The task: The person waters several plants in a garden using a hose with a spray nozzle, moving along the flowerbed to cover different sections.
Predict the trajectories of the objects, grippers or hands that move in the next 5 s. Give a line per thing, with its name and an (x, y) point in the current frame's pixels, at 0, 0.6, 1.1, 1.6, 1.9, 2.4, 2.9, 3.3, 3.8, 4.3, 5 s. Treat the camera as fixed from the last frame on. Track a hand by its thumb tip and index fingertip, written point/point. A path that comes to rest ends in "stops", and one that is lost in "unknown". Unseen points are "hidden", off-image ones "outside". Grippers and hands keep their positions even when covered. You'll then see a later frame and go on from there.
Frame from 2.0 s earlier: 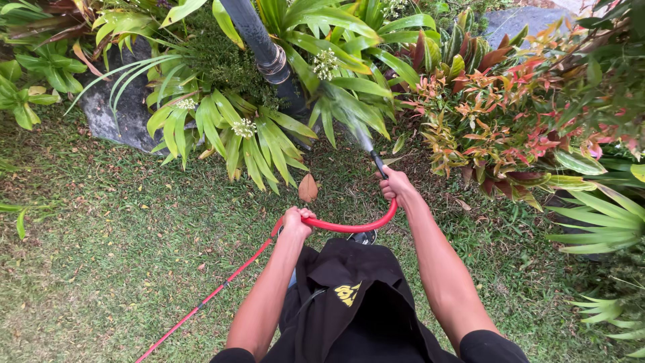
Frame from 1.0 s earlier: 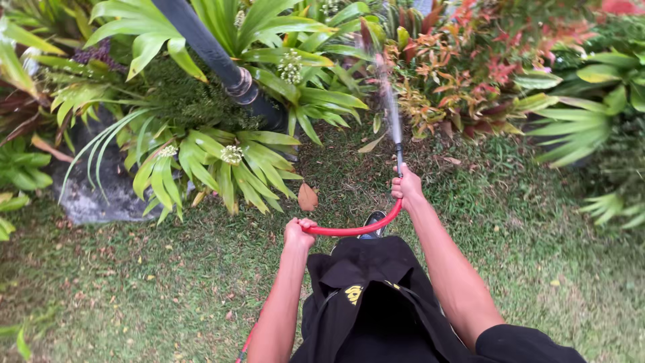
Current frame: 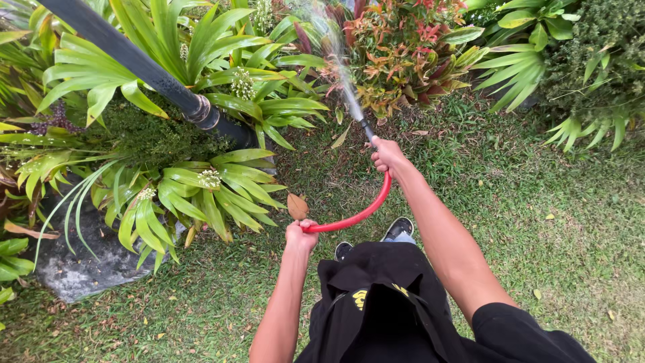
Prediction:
red garden hose with spray nozzle: (363, 216) (387, 215) (426, 208) (439, 199) (439, 202) (449, 200) (462, 193) (474, 187) (483, 180) (490, 175) (493, 178)
left hand: (296, 220)/(300, 221) (318, 215)/(323, 216) (353, 199)/(359, 199) (363, 192)/(369, 191) (361, 193)/(370, 192) (371, 189)/(381, 187) (389, 182)/(393, 179) (396, 178)/(400, 176) (396, 180)/(401, 176) (400, 176)/(405, 171) (401, 178)/(409, 174)
right hand: (376, 138)/(369, 147) (405, 141)/(399, 149) (463, 143)/(454, 149) (459, 135)/(452, 144) (463, 146)/(455, 154) (481, 146)/(472, 154) (505, 133)/(493, 138) (525, 117)/(511, 120) (546, 97)/(528, 98) (562, 90)/(543, 89) (560, 95)/(542, 95)

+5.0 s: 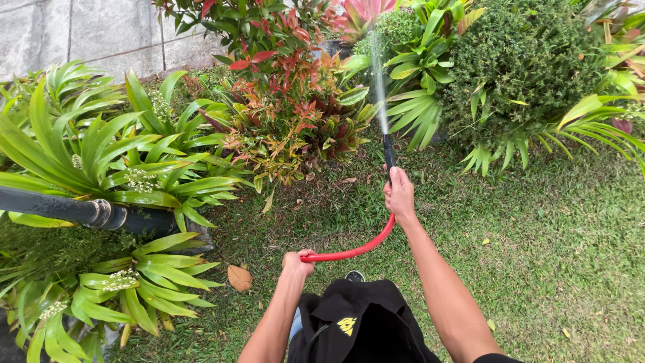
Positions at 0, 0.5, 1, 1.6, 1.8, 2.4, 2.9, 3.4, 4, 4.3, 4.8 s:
red garden hose with spray nozzle: (367, 248) (361, 254) (350, 255) (352, 253) (353, 251) (354, 247) (359, 240) (357, 244) (337, 250) (322, 256) (288, 261)
left hand: (296, 254)/(299, 251) (294, 253)/(295, 249) (284, 253)/(284, 251) (283, 253)/(285, 250) (284, 252)/(286, 250) (285, 252)/(286, 249) (285, 239)/(289, 235) (290, 241)/(291, 238) (265, 248)/(265, 247) (253, 254)/(251, 253) (222, 254)/(220, 254)
right hand: (394, 170)/(384, 168) (386, 180)/(378, 183) (380, 185)/(372, 189) (383, 183)/(375, 187) (387, 179)/(378, 181) (388, 175)/(378, 179) (405, 184)/(396, 187) (383, 187)/(376, 195) (348, 194)/(343, 204) (340, 203)/(334, 213) (302, 208)/(296, 217)

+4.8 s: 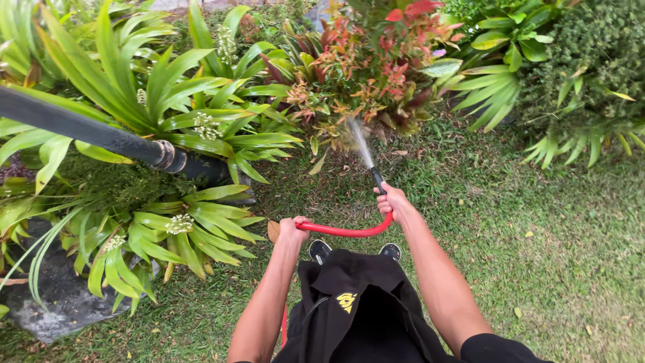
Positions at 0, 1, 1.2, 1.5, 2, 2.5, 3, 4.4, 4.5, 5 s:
red garden hose with spray nozzle: (363, 233) (315, 232) (317, 233) (317, 240) (340, 242) (350, 249) (355, 254) (443, 247) (443, 247) (438, 257)
left hand: (293, 217)/(294, 217) (242, 239)/(245, 239) (243, 238)/(246, 237) (244, 240)/(248, 238) (259, 226)/(273, 229) (281, 227)/(284, 229) (284, 232)/(290, 233) (367, 233)/(369, 231) (368, 233)/(371, 231) (365, 237)/(369, 238)
right hand: (383, 182)/(375, 190) (318, 173)/(315, 184) (333, 175)/(329, 186) (322, 187)/(318, 198) (370, 192)/(361, 202) (380, 198)/(371, 206) (388, 208)/(381, 215) (500, 190)/(488, 191) (496, 188)/(484, 191) (474, 203)/(464, 209)

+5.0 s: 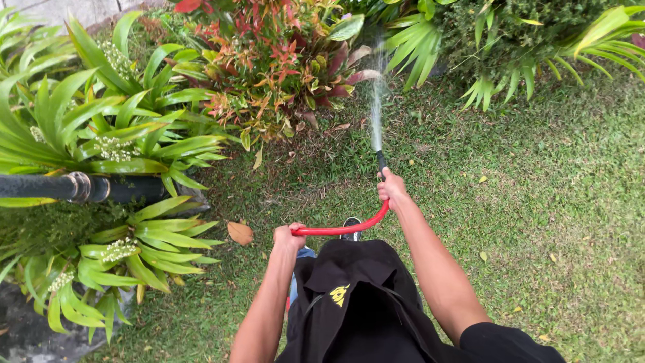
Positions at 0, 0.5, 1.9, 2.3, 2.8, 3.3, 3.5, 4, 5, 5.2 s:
red garden hose with spray nozzle: (359, 228) (343, 235) (325, 325) (334, 332) (362, 312) (441, 267) (471, 252) (504, 197) (541, 43) (550, 38)
left hand: (289, 223)/(289, 224) (269, 240)/(274, 240) (251, 345)/(258, 349) (264, 347)/(270, 345) (274, 312)/(286, 311) (356, 246)/(357, 250) (382, 231)/(386, 235) (413, 174)/(418, 176) (445, 2)/outside (449, 11)/(461, 7)
right hand: (385, 167)/(378, 175) (342, 175)/(340, 186) (294, 263)/(296, 270) (304, 270)/(306, 277) (374, 235)/(363, 239) (486, 200)/(472, 202) (526, 187)/(509, 187) (570, 136)/(552, 138) outside outside

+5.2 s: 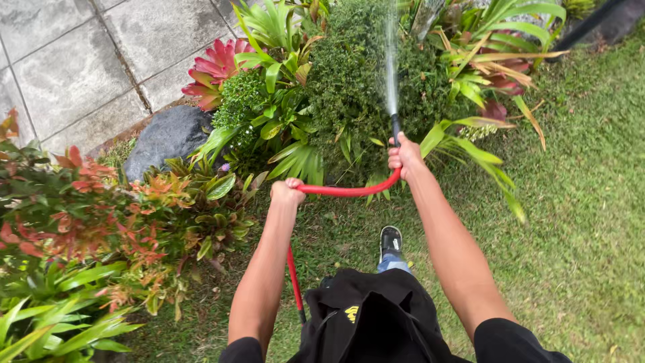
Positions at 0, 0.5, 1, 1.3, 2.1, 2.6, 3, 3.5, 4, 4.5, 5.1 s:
red garden hose with spray nozzle: (367, 191) (398, 193) (389, 197) (389, 205) (392, 264) (404, 279) (417, 267) (445, 274) (486, 273) (507, 289) (490, 295)
left hand: (280, 181)/(284, 181) (324, 207)/(325, 208) (326, 233)/(326, 234) (322, 245)/(326, 243) (314, 273)/(320, 276) (321, 279)/(328, 282) (337, 264)/(343, 267) (361, 262)/(369, 266) (390, 263)/(403, 267) (415, 275)/(428, 280) (400, 290)/(411, 295)
right hand: (402, 133)/(393, 142) (403, 124)/(396, 133) (382, 125)/(376, 132) (381, 133)/(375, 142) (393, 191)/(388, 198) (431, 203)/(422, 207) (453, 192)/(444, 196) (472, 200)/(461, 204) (515, 204)/(504, 208) (509, 222)/(502, 232) (480, 229)/(472, 239)

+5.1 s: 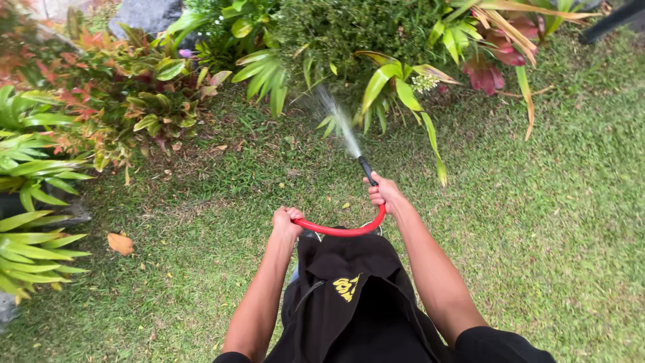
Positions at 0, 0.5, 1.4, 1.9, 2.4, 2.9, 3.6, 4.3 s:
red garden hose with spray nozzle: (357, 232) (319, 227) (281, 227) (282, 223) (320, 213) (379, 205) (449, 202) (496, 170)
left hand: (283, 204)/(287, 209) (242, 207)/(247, 211) (212, 219)/(215, 225) (208, 214)/(212, 218) (249, 186)/(251, 193) (311, 173)/(311, 177) (379, 167)/(382, 167) (418, 140)/(426, 140)
right hand: (375, 173)/(365, 181) (333, 164)/(326, 172) (275, 160)/(273, 170) (298, 154)/(292, 159) (358, 150)/(349, 155) (430, 143)/(420, 148) (509, 143)/(495, 147) (560, 104)/(545, 110)

